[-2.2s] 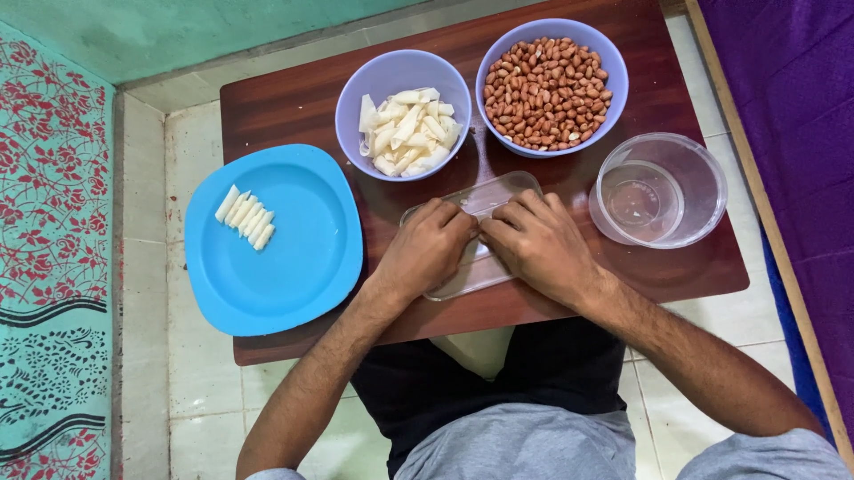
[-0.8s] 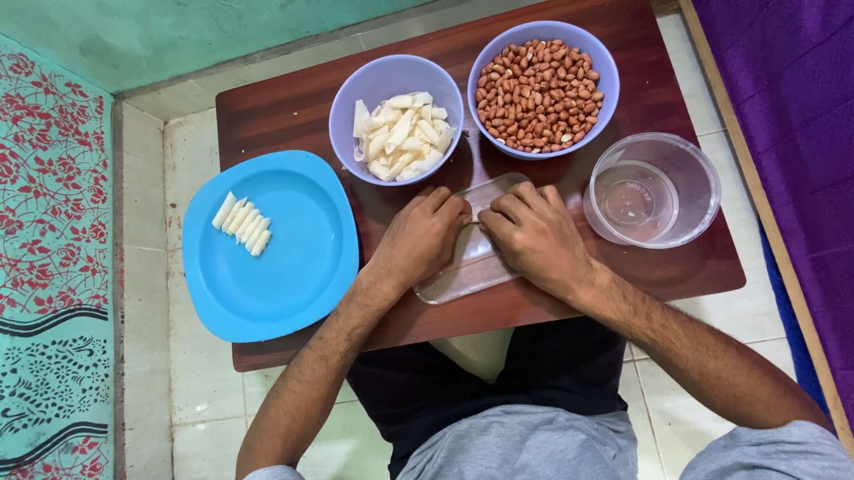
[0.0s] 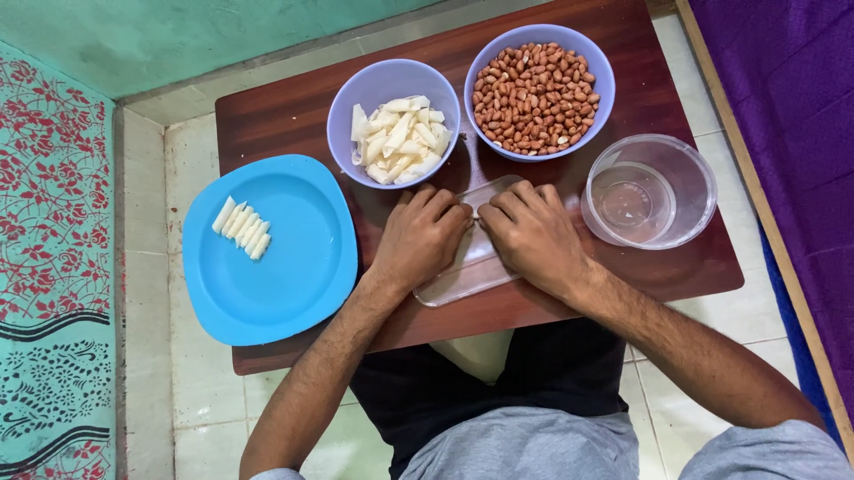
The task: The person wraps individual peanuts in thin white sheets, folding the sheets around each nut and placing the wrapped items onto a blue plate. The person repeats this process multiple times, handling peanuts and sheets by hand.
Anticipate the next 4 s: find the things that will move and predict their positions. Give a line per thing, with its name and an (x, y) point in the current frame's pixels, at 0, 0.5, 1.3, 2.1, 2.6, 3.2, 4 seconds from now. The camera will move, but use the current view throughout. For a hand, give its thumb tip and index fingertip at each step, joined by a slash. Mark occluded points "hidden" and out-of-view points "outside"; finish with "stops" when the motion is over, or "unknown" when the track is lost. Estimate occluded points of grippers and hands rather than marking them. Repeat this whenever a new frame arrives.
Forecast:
left hand: (469, 219)/(464, 217) (469, 221)/(455, 222) (459, 215)/(463, 225) (465, 214)/(463, 227) (461, 211)/(459, 229) (458, 215)/(458, 233) (467, 222)/(458, 210)
right hand: (483, 216)/(488, 217) (482, 205)/(475, 209) (469, 216)/(461, 193) (463, 217)/(457, 210) (463, 217)/(457, 210) (461, 217)/(458, 213) (466, 208)/(461, 205)

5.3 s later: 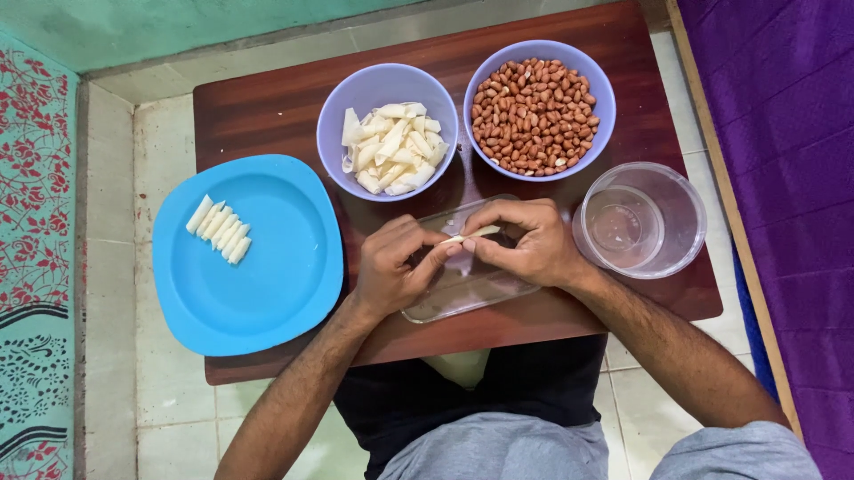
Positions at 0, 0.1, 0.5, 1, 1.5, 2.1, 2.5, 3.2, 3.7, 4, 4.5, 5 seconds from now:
rolled thin white sheet: (470, 236) (471, 236) (473, 233) (464, 240) (470, 242) (456, 238) (467, 227) (472, 216) (443, 252) (429, 281) (327, 295) (259, 270)
left hand: (458, 244)/(452, 245) (458, 246)/(452, 247) (457, 251)/(445, 238) (462, 246)/(461, 239) (464, 246)/(464, 244) (459, 241)/(458, 237) (454, 233)/(451, 230) (476, 254)/(471, 226) (454, 257)/(454, 242) (426, 284)/(420, 277) (321, 306)/(319, 302) (251, 280)/(251, 277)
right hand: (464, 239)/(460, 234) (463, 240)/(461, 234) (474, 236)/(473, 231) (466, 245)/(461, 241) (467, 247)/(465, 245) (468, 236)/(462, 235) (468, 237)/(461, 218) (478, 218)/(471, 205) (451, 253)/(452, 222) (436, 285)/(429, 260) (338, 295)/(329, 286) (273, 260)/(271, 262)

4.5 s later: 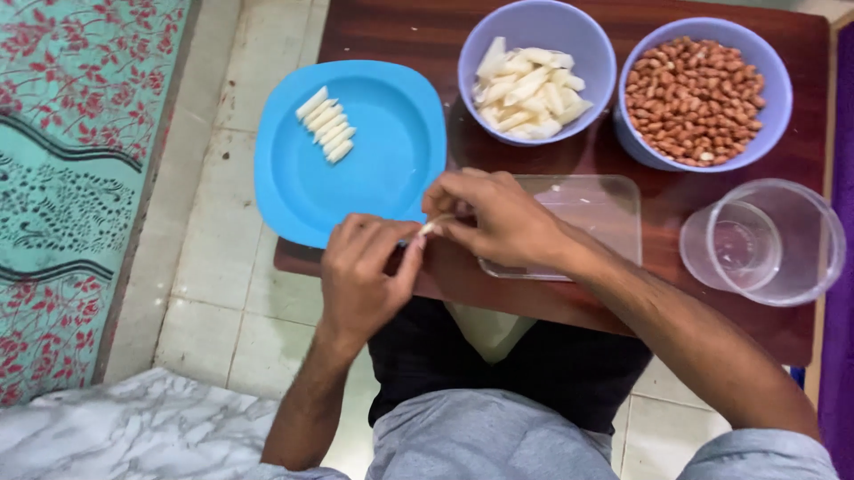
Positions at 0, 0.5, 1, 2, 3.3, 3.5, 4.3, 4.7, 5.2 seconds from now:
rolled thin white sheet: (430, 227) (354, 184) (347, 164) (344, 160) (360, 154) stops
flat thin white sheet: hidden hidden hidden hidden hidden hidden (565, 90) (571, 61) (567, 68)
left hand: (419, 235)/(419, 231) (342, 192)/(343, 189) (334, 176)/(332, 172) (335, 173)/(328, 164) (483, 120)/(483, 102) (488, 103)/(518, 85) (550, 82)/(553, 68) (558, 78)/(587, 45) (558, 68)/(554, 66)
right hand: (436, 231)/(432, 219) (366, 180)/(364, 181) (360, 157)/(360, 159) (367, 154)/(363, 156) (578, 103)/(547, 80) (610, 86)/(575, 69) (569, 94)/(546, 68) (563, 79)/(576, 71) (566, 73)/(582, 64)

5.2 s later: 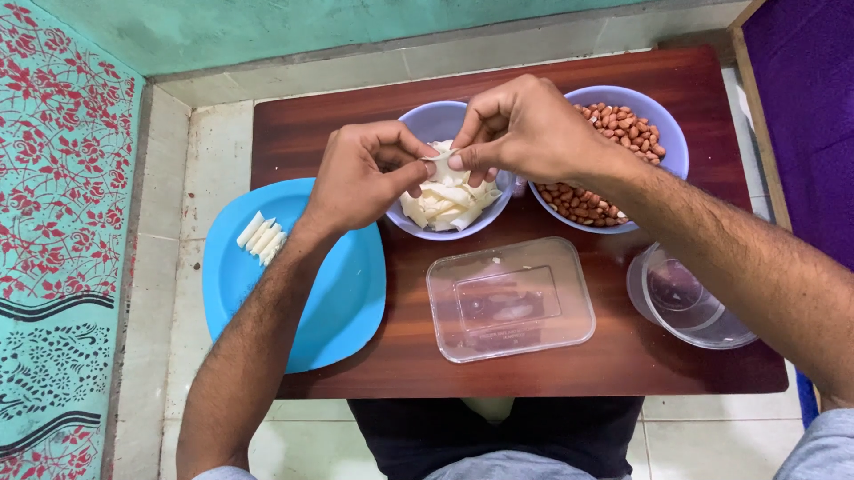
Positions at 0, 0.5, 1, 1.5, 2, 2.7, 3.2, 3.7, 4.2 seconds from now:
flat thin white sheet: (444, 165) (443, 173) (446, 183) (464, 186) (500, 269) (502, 296) (501, 295) (490, 275) (486, 278)
left hand: (438, 166)/(433, 165) (434, 171)/(429, 170) (435, 182)/(439, 171) (449, 202)/(462, 214) (490, 268)/(466, 211) (493, 289)/(490, 281) (489, 291)/(489, 297) (473, 281)/(473, 280) (481, 281)/(481, 283)
right hand: (445, 170)/(456, 161) (441, 168)/(435, 162) (454, 172)/(441, 169) (487, 183)/(464, 175) (512, 275)/(502, 212) (502, 294)/(490, 270) (502, 286)/(491, 263) (493, 283)/(489, 244) (490, 271)/(486, 251)

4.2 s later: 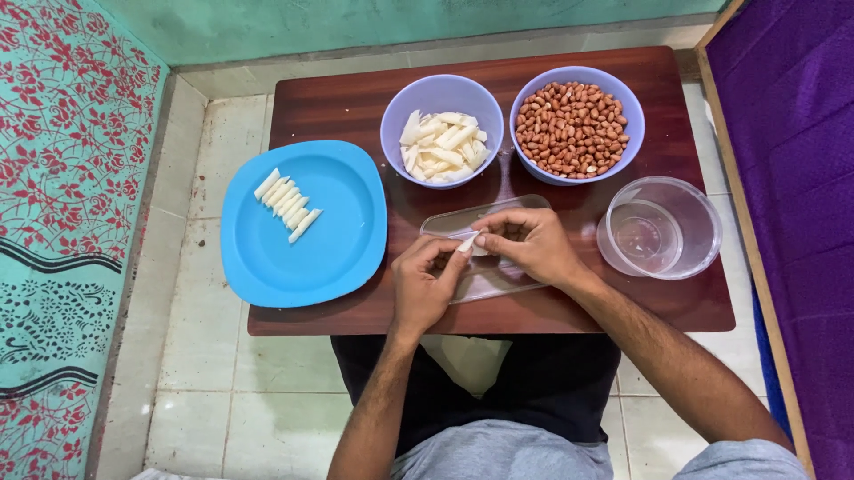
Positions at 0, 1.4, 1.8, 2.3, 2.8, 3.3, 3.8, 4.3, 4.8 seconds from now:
flat thin white sheet: (472, 245) (476, 237) (484, 240) (487, 241) (494, 212) (498, 214) (494, 219) stops
left hand: (468, 245)/(468, 246) (475, 247)/(474, 248) (480, 252)/(479, 245) (482, 248)/(481, 243) (488, 218)/(488, 210) (487, 209)/(488, 202) (486, 211)/(490, 203) (481, 209)/(485, 199) (481, 210)/(483, 200)
right hand: (477, 241)/(473, 224) (478, 240)/(472, 234) (487, 245)/(484, 244) (489, 248)/(484, 245) (498, 212)/(492, 200) (507, 212)/(502, 196) (505, 215)/(496, 204) stops

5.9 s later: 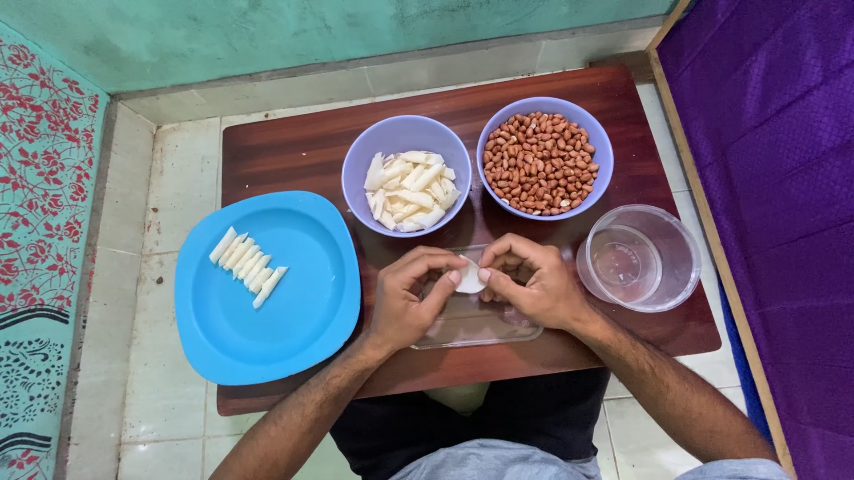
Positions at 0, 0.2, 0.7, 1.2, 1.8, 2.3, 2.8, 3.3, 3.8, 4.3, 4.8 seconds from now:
flat thin white sheet: (468, 276) (461, 273) (460, 276) (469, 290) (470, 285) (469, 292) (463, 302) (464, 307) (486, 294) (488, 292) (472, 269)
left hand: (461, 271)/(467, 266) (466, 282)/(463, 256) (472, 294)/(461, 253) (465, 291)/(457, 254) (467, 289)/(458, 254) (469, 304)/(460, 265) (447, 275)/(450, 281) (456, 287)/(456, 274) (471, 297)/(471, 278) (471, 295)/(472, 282) (455, 277)/(454, 267)
right hand: (480, 274)/(478, 267) (482, 275)/(474, 269) (480, 276)/(473, 265) (480, 289)/(476, 256) (487, 277)/(482, 249) (477, 280)/(471, 250) (478, 292)/(470, 260) (477, 298)/(466, 267) (488, 274)/(479, 251) (487, 273)/(479, 253) (475, 282)/(472, 254)

